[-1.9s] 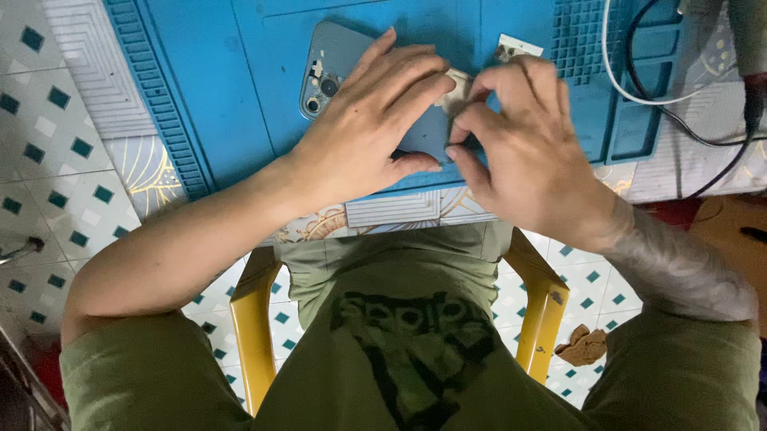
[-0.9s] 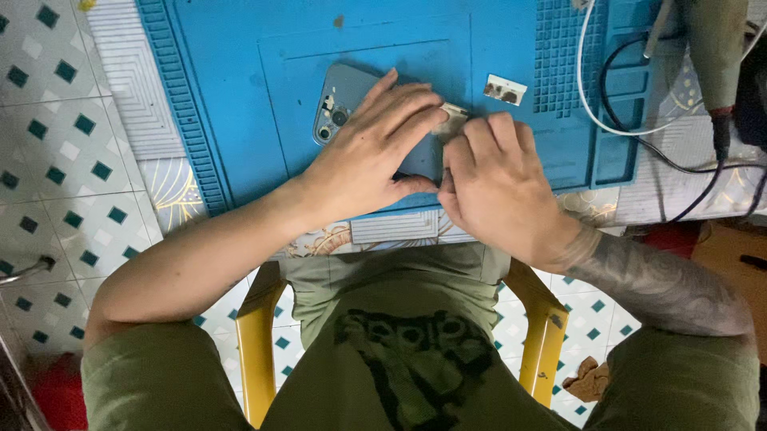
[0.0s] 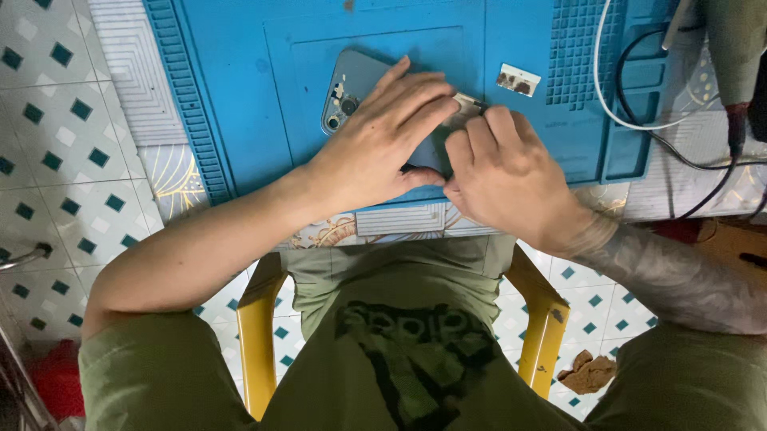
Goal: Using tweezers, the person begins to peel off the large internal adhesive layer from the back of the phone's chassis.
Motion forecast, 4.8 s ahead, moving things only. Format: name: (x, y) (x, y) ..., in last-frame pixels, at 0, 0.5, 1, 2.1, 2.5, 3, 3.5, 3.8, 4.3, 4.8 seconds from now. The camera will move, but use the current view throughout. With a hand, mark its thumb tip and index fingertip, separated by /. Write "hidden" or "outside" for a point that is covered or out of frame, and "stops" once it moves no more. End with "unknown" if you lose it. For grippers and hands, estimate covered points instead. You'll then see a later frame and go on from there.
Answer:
left hand: (446, 185)/(452, 110) (447, 185)/(457, 112) (449, 180)/(460, 113) (447, 183)/(457, 113) (447, 182)/(454, 112) (448, 187)/(454, 113) (450, 186)/(459, 114) (446, 185)/(457, 115) (450, 179)/(454, 113) (448, 177)/(448, 95)
right hand: (468, 169)/(473, 157) (514, 152)/(510, 160) (456, 170)/(470, 157) (454, 163)/(470, 160) (463, 165)/(473, 164) (481, 169)/(480, 174) (467, 172)/(466, 169) (481, 156)/(472, 158) unknown

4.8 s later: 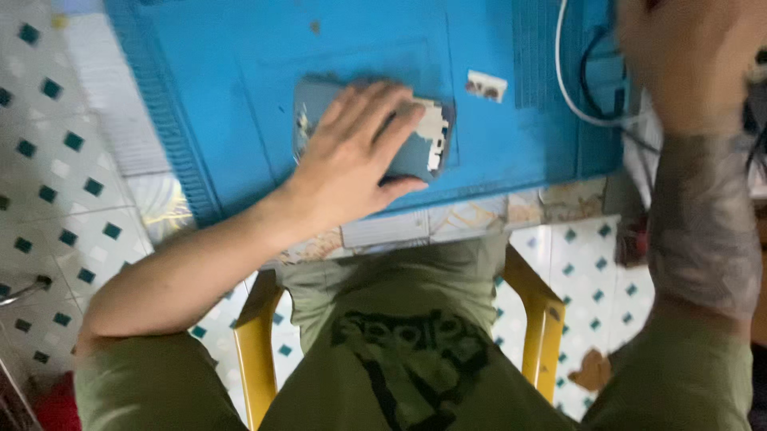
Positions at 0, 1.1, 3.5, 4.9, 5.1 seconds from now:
blue phone with cracked back: (373, 127) (463, 154) (474, 174) (456, 124) (455, 125)
silver metal tweezers: hidden (547, 238) (490, 156) (420, 193) (413, 195)
left hand: (427, 186)/(419, 109) (421, 156)/(406, 124) unknown
right hand: outside/(663, 4) (510, 199)/(510, 192) (479, 213)/(487, 167) (449, 217)/(448, 203) (441, 217)/(440, 205)

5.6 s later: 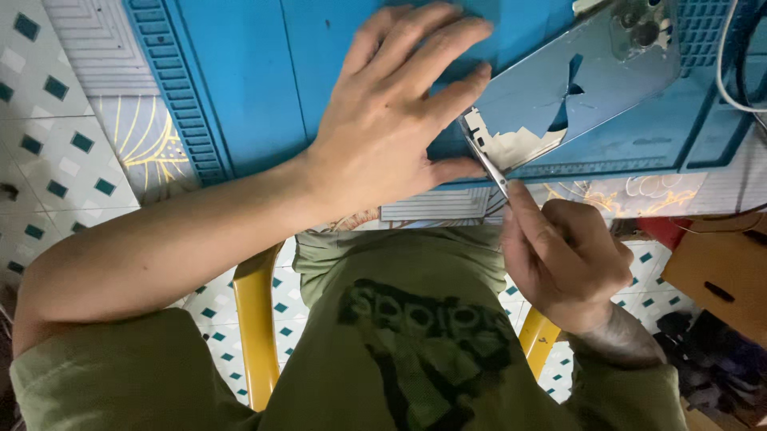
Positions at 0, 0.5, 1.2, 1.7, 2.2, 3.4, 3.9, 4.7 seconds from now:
silver metal tweezers: (497, 177) (490, 175) (501, 179) (500, 177) (504, 180) (488, 172) (514, 199) (504, 188)
right hand: (517, 199)/(519, 192) (503, 193)/(508, 187) (521, 206)/(526, 195) (520, 204)/(525, 194) (525, 202)/(528, 196) (501, 195)/(505, 188) (516, 206)/(526, 193) (518, 209)/(523, 198)

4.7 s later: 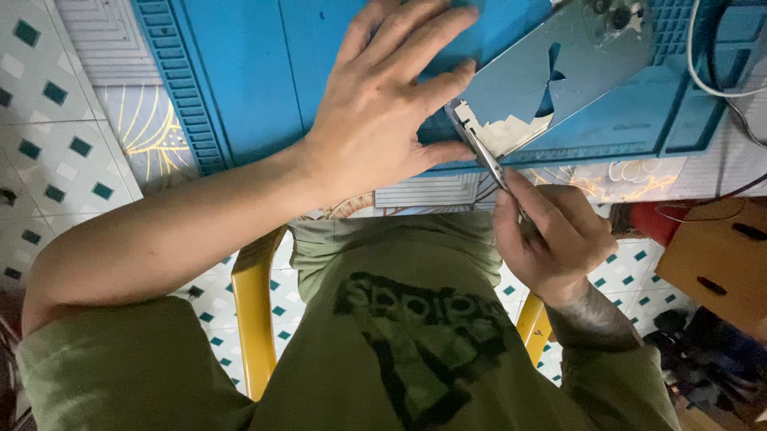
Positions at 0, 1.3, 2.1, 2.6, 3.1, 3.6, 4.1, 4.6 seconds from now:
blue phone with cracked back: (551, 72) (550, 80) (569, 91) (523, 157) (480, 137) (474, 132) stops
silver metal tweezers: (495, 171) (478, 160) (638, 156) (596, 103) (505, 97) (493, 98) (496, 101) (487, 106)
left hand: (475, 157)/(466, 73) (471, 153)/(464, 77) (487, 172)/(511, 90) (467, 196)/(528, 146) (501, 215)/(484, 140) (499, 198)/(480, 143) (487, 207)/(479, 144) (486, 211)/(488, 138)
right hand: (508, 191)/(513, 179) (492, 179)/(495, 170) (652, 182)/(679, 122) (595, 120)/(597, 98) (503, 106)/(507, 91) (491, 102)/(497, 91) (493, 115)/(502, 94) (485, 114)/(494, 103)

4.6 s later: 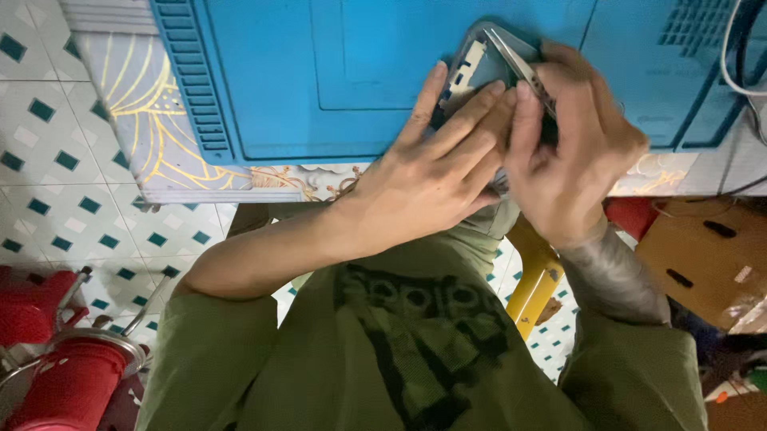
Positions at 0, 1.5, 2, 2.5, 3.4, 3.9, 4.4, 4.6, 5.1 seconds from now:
blue phone with cracked back: (497, 108) (578, 128) (593, 137) (594, 146) (564, 94) (558, 87) (569, 95) stops
silver metal tweezers: (527, 77) (631, 103) (644, 111) (642, 138) (503, 181) (499, 182) (495, 178) (501, 175) (504, 179)
left hand: (501, 196)/(517, 115) (504, 123)/(511, 115) unknown
right hand: (527, 85)/(533, 74) (632, 114)/(633, 96) (644, 117)/(642, 104) (646, 149)/(642, 128) (513, 185)/(517, 175) (513, 186)/(508, 179) (506, 176)/(507, 167) (508, 180)/(516, 167) (513, 185)/(516, 174)

